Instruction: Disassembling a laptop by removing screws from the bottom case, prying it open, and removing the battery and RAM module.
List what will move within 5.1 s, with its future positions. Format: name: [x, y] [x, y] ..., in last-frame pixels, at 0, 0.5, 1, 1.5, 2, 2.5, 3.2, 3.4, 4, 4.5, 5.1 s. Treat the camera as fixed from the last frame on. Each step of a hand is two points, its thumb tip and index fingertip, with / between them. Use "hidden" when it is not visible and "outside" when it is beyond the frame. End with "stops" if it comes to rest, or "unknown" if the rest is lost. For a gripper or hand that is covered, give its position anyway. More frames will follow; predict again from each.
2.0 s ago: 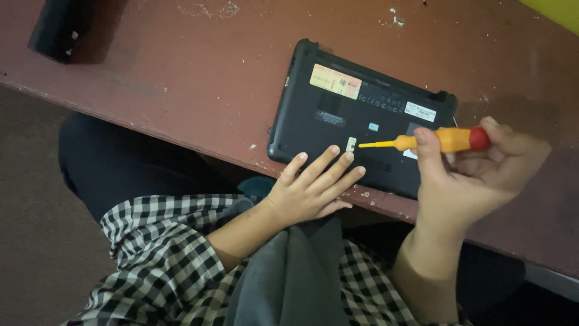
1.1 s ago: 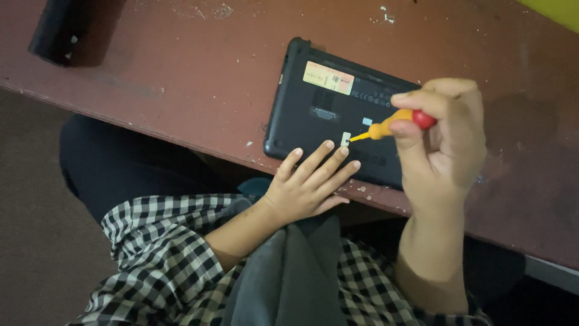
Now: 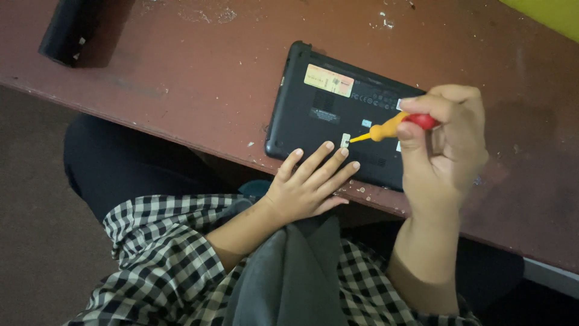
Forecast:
yellow screwdriver with red cap: [394, 128] [395, 129] [398, 124] [398, 123] [398, 128] [400, 127] [397, 124] [395, 130] [478, 150] [474, 154] [466, 160]
right hand: [405, 118]/[404, 108] [408, 118]/[406, 112] [414, 114]/[414, 98] [421, 116]/[417, 99] [419, 121]/[410, 104] [424, 123]/[415, 110] [405, 119]/[408, 108] [407, 126]/[406, 120] [505, 141]/[524, 131] [497, 148]/[510, 136] [468, 149]/[499, 147]

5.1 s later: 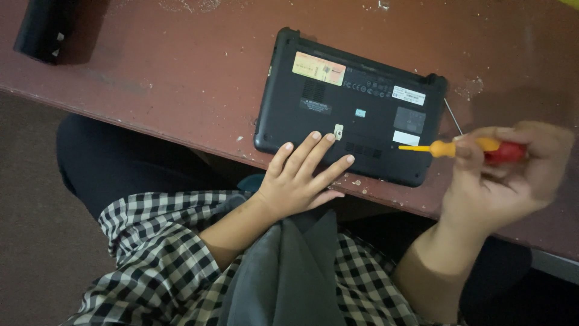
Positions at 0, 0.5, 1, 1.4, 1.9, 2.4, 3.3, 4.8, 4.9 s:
yellow screwdriver with red cap: [464, 149] [458, 145] [459, 141] [468, 144] [472, 144] [489, 145] [275, 115] [267, 115] [266, 119]
left hand: [348, 195]/[351, 156] [347, 195]/[350, 155] [350, 194]/[352, 154] [351, 196]/[354, 154] [353, 197]/[355, 153] [313, 163]/[294, 120] [270, 149]/[250, 108] [277, 152]/[256, 109] [277, 152]/[257, 109]
right hand: [466, 138]/[501, 134] [452, 143]/[491, 122] [482, 137]/[483, 117] [477, 135]/[493, 128] [489, 150]/[496, 124] [484, 138]/[546, 132] [272, 122]/[297, 92] [280, 106]/[268, 90] [276, 112]/[269, 108]

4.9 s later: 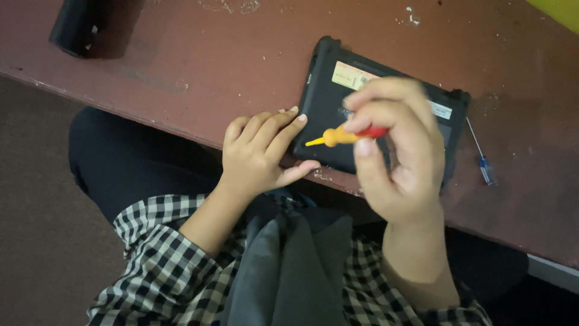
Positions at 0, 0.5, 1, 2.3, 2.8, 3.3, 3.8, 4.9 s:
right hand: [363, 129]/[349, 123] [343, 131]/[341, 116] [370, 127]/[353, 110] [349, 135]/[355, 126] [372, 131]/[359, 113] [349, 144]/[352, 122] [375, 129]/[365, 113] [375, 131]/[377, 103]

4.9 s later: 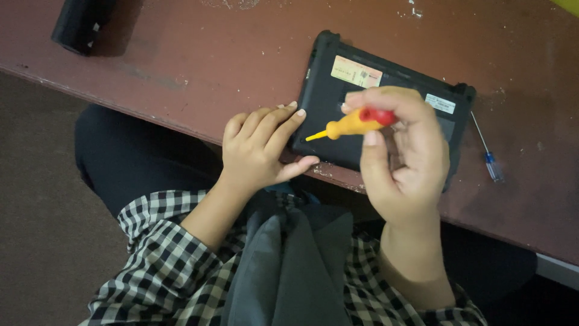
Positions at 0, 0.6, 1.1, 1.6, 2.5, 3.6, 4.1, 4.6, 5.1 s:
yellow screwdriver with red cap: [351, 125] [376, 126] [422, 133] [551, 152] [513, 177] [566, 215] [572, 220] [518, 187] [524, 188]
blue-handled screwdriver: [486, 149] [486, 149] [486, 149] [486, 149] [492, 149] [560, 190] [555, 185] [508, 153] [519, 143]
left hand: [320, 157]/[301, 113] [321, 160]/[306, 113] [273, 109]/[275, 104] outside [414, 177]/[407, 131] [414, 172]/[404, 128] [414, 169]/[404, 128] [414, 169]/[405, 133] [401, 162]/[404, 152]
right hand: [370, 126]/[370, 97] [394, 122]/[401, 114] [457, 131]/[469, 125] outside [484, 172]/[495, 166] outside [565, 186]/outside [546, 155]/[557, 154] [571, 161]/outside

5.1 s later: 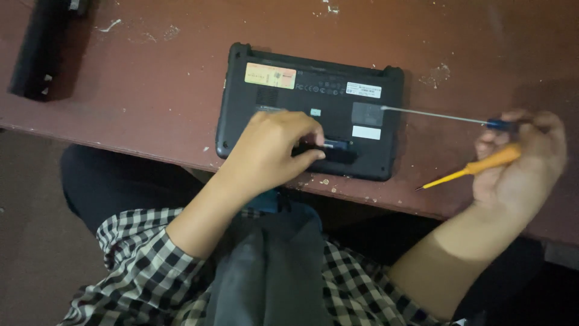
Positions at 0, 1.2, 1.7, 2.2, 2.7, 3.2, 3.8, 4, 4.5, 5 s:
yellow screwdriver with red cap: [479, 166] [481, 158] [466, 155] [465, 155] [467, 173] [381, 160] [374, 156] [372, 154] [366, 151] [381, 150]
blue-handled screwdriver: [457, 118] [477, 108] [460, 107] [461, 107] [445, 107] [439, 108] stops
small black RAM cover panel: [324, 147] [96, 61] stops
blue RAM module: hidden [322, 150] [322, 150] [322, 150] [322, 150] [322, 150] [322, 150] [322, 150] [320, 151] [311, 95]
left hand: [319, 154]/[316, 144] [156, 90]/[148, 73] [309, 182]/[303, 143] [309, 176]/[294, 128] [310, 177]/[298, 141] [305, 174]/[302, 141] [301, 174]/[299, 140] [299, 175]/[298, 141] [304, 175]/[301, 133] [278, 98]/[276, 94]
right hand: [521, 128]/[535, 125] [530, 129]/[527, 125] [504, 126]/[517, 115] [500, 125]/[516, 115] [498, 137]/[512, 115] [368, 153]/[348, 159] [366, 153]/[352, 153] [364, 153]/[347, 150] [363, 146]/[349, 139] [366, 145]/[358, 134]

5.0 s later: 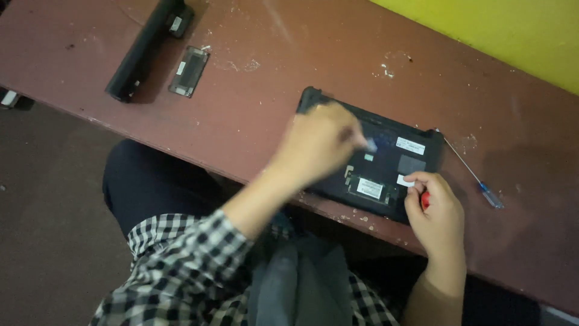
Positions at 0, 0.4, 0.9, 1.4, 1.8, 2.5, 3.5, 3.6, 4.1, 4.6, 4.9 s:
yellow screwdriver with red cap: [425, 199] [427, 201] [431, 199] [465, 264] [477, 242] [488, 228] [491, 224] [487, 223] [481, 222] [485, 221] [490, 223]
blue RAM module: [373, 142] [192, 61] [192, 68] stops
left hand: [349, 141]/[347, 137] [181, 60]/[175, 63] [285, 145]/[269, 115] [291, 161]/[276, 119] [289, 166]/[279, 124] [291, 162]/[284, 120] [296, 163]/[286, 120] [296, 170]/[286, 122] [296, 182]/[291, 127] stops
right hand: [410, 192]/[406, 182] [418, 195]/[407, 185] [419, 196]/[417, 185] [475, 257]/[511, 242] [481, 240]/[506, 221] [486, 215]/[519, 213] [498, 224]/[517, 220] [507, 228]/[507, 216] [499, 225]/[499, 220] [500, 219]/[508, 208] [513, 227]/[513, 220]

